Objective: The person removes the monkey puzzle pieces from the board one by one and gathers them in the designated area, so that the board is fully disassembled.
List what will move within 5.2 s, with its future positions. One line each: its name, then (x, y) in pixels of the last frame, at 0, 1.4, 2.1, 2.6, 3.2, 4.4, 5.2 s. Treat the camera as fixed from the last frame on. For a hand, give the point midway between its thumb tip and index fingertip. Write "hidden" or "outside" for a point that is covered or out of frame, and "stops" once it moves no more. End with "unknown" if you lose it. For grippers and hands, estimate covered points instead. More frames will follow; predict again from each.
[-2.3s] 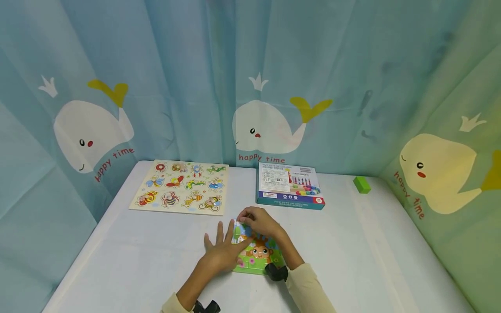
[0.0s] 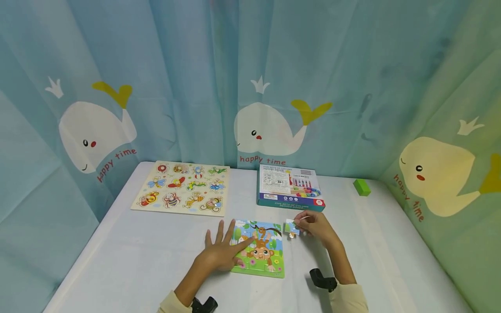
right hand: (305, 221) (309, 222) (288, 216) (266, 225) stops

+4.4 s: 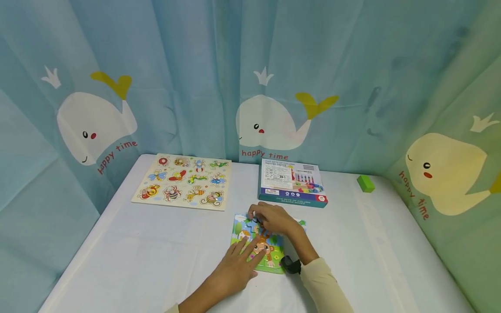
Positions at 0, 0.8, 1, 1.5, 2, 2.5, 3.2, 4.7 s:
monkey tail puzzle piece: (255, 225) (258, 226) (258, 226) (260, 225) (267, 215) (296, 213) (320, 229) (317, 229)
right hand: (264, 218) (267, 222) (266, 223) (270, 217) (282, 210) (314, 211) (334, 225) (332, 222)

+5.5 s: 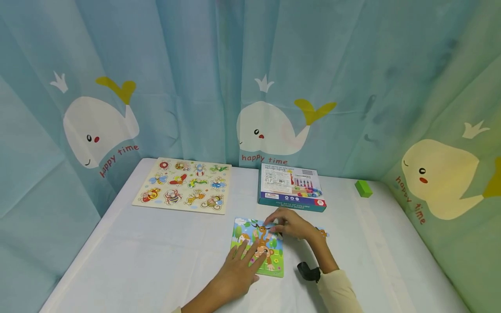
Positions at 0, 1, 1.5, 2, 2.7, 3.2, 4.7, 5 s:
tree branch corner puzzle piece: (274, 231) (273, 231) (272, 231) (272, 231) (272, 230) (272, 230) (286, 222) (301, 222)
right hand: (278, 227) (274, 229) (274, 228) (274, 228) (274, 227) (274, 226) (297, 215) (313, 214)

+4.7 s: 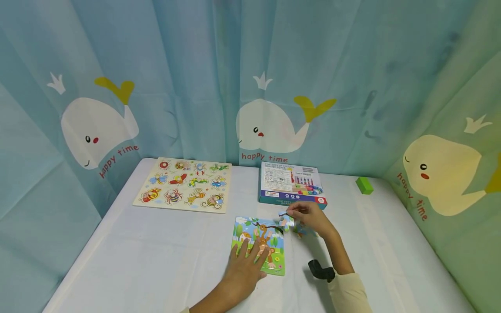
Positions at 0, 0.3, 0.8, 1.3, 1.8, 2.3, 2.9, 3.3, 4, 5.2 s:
tree branch corner puzzle piece: (287, 221) (302, 220) (332, 229) (340, 235) stops
right hand: (297, 213) (314, 213) (343, 220) (352, 228) (351, 228) (350, 222) (294, 216) (267, 226) (262, 232) (258, 232)

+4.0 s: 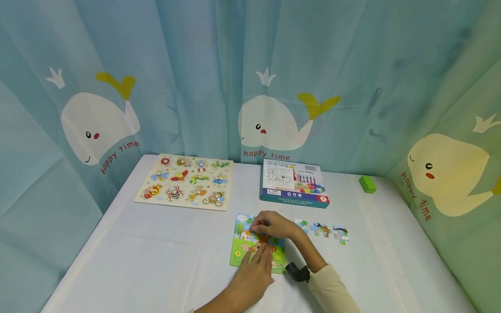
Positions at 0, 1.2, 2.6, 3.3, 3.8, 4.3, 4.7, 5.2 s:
house and grass puzzle piece: (245, 238) (247, 238) (249, 235) (276, 230) (300, 244) stops
left hand: (283, 270) (282, 267) (282, 268) (283, 269) (277, 262) (272, 259) (271, 259) (271, 264)
right hand: (263, 231) (260, 230) (264, 226) (290, 223) (313, 236) (316, 241) (316, 240) (308, 236)

